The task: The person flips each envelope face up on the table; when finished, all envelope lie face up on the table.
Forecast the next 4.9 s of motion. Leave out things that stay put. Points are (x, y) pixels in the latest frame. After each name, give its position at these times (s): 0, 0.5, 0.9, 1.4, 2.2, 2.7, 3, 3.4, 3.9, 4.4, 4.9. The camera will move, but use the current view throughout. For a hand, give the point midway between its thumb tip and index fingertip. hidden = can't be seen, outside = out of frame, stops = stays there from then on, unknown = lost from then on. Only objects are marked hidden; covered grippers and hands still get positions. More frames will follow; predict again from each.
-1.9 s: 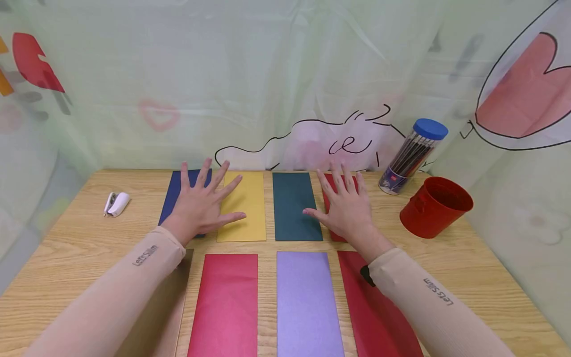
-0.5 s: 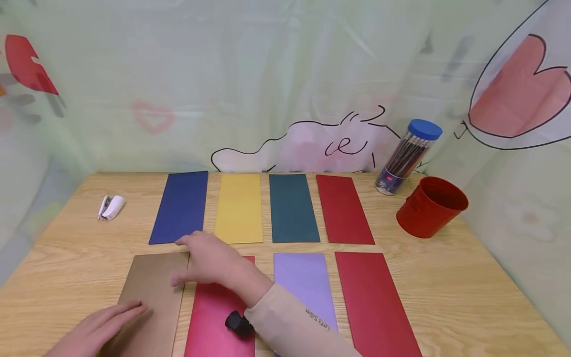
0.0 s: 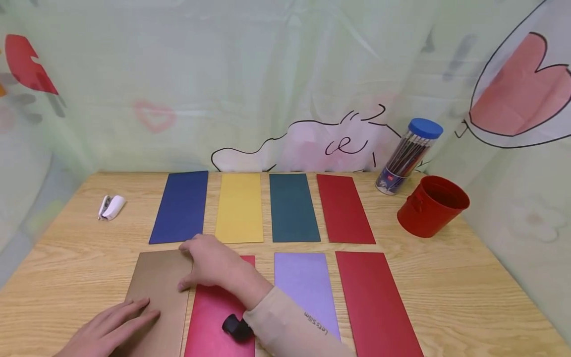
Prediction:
metallic brown envelope: (155, 301) (156, 298) (157, 299) (148, 299) (134, 295) (145, 293) (148, 299) (153, 301) (146, 304) stops
left hand: (171, 341) (163, 338) (156, 352) (164, 350) unknown
right hand: (193, 270) (195, 271) (195, 271) (191, 259) (176, 251) (186, 259) (189, 262) (191, 265) (189, 266) (229, 261) (257, 270)

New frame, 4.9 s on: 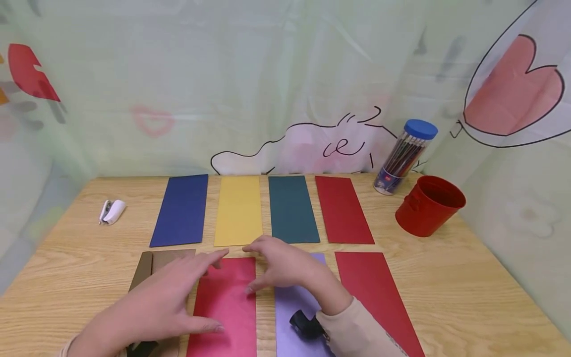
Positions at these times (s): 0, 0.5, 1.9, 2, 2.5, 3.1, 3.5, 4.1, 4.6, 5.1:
pinkish-red envelope: (226, 306) (232, 310) (229, 299) (229, 300) (226, 302) (236, 301) (227, 301) (233, 304) (238, 306) (235, 310)
left hand: (242, 286) (261, 321) (271, 345) (271, 347) outside (237, 352) (240, 322) (242, 322) (241, 332) (241, 335)
right hand: (258, 271) (260, 272) (262, 269) (262, 269) (259, 264) (254, 247) (255, 247) (252, 262) (253, 272) (252, 275)

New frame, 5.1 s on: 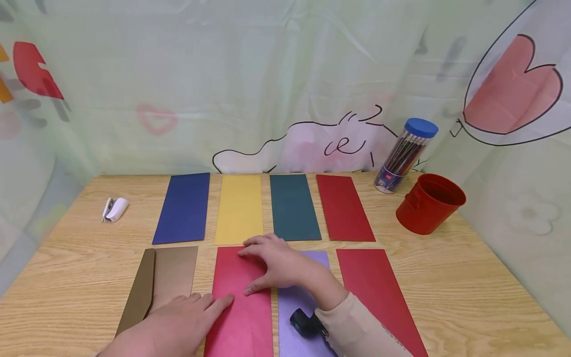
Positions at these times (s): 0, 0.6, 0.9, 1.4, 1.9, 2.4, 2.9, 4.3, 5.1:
lavender envelope: (297, 301) (297, 301) (297, 301) (297, 301) (311, 300) (310, 301) (309, 300) (318, 284) (309, 290)
left hand: (244, 332) (263, 310) (287, 316) (308, 329) (312, 340) (307, 343) (304, 349) (324, 328) (314, 321)
right hand: (254, 273) (267, 268) (294, 268) (323, 268) (322, 269) (322, 270) (323, 268) (329, 232) (321, 233)

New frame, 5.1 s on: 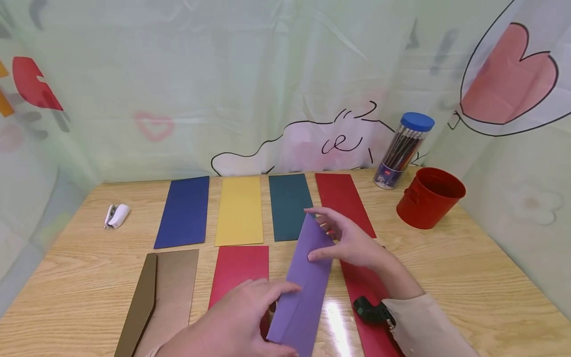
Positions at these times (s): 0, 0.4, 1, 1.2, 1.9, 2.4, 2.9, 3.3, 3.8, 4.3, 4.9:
lavender envelope: (304, 287) (305, 293) (310, 299) (312, 300) (311, 302) (309, 302) (308, 302) (305, 299) stops
red envelope: (368, 289) (368, 289) (368, 289) (368, 289) (368, 289) (368, 289) (368, 289) (368, 289) (368, 289) (378, 302) (373, 301)
left hand: (313, 318) (308, 328) (309, 342) (311, 344) (310, 347) (311, 348) (311, 350) (312, 348) (364, 350) outside outside
right hand: (320, 231) (313, 242) (309, 259) (309, 261) (307, 266) (306, 267) (305, 266) (333, 252) (383, 252) (386, 259) (383, 261)

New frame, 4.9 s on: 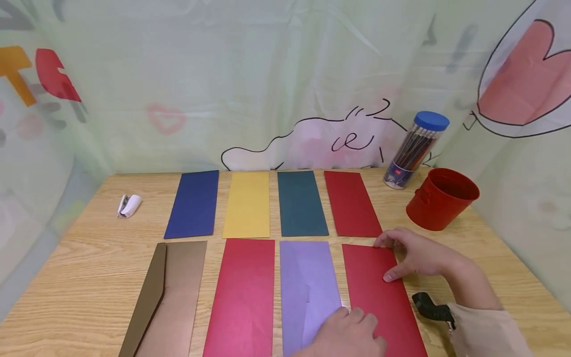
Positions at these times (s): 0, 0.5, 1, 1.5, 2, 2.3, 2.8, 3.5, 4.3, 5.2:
red envelope: (379, 297) (379, 296) (383, 295) (394, 278) (388, 287) (386, 291) (386, 297) (384, 299) (383, 299) (375, 271)
right hand: (391, 262) (393, 259) (395, 251) (399, 227) (391, 235) (384, 242) (376, 254) (374, 259) stops

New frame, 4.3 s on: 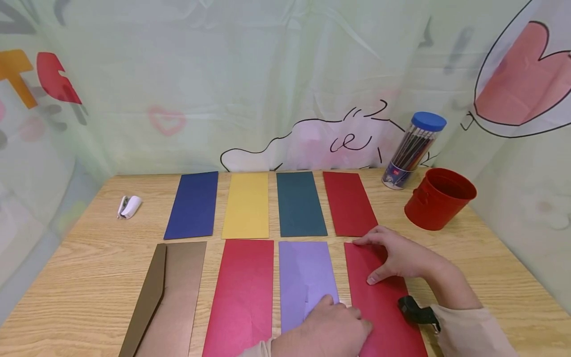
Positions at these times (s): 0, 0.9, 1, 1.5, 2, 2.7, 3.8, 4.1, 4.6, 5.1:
red envelope: (380, 297) (371, 270) stops
left hand: (381, 353) (379, 343) (370, 330) (242, 232) (185, 214) (192, 224) (197, 228) (205, 229) (210, 228) (209, 234)
right hand: (373, 261) (372, 262) (372, 261) (340, 247) (261, 217) (222, 192) stops

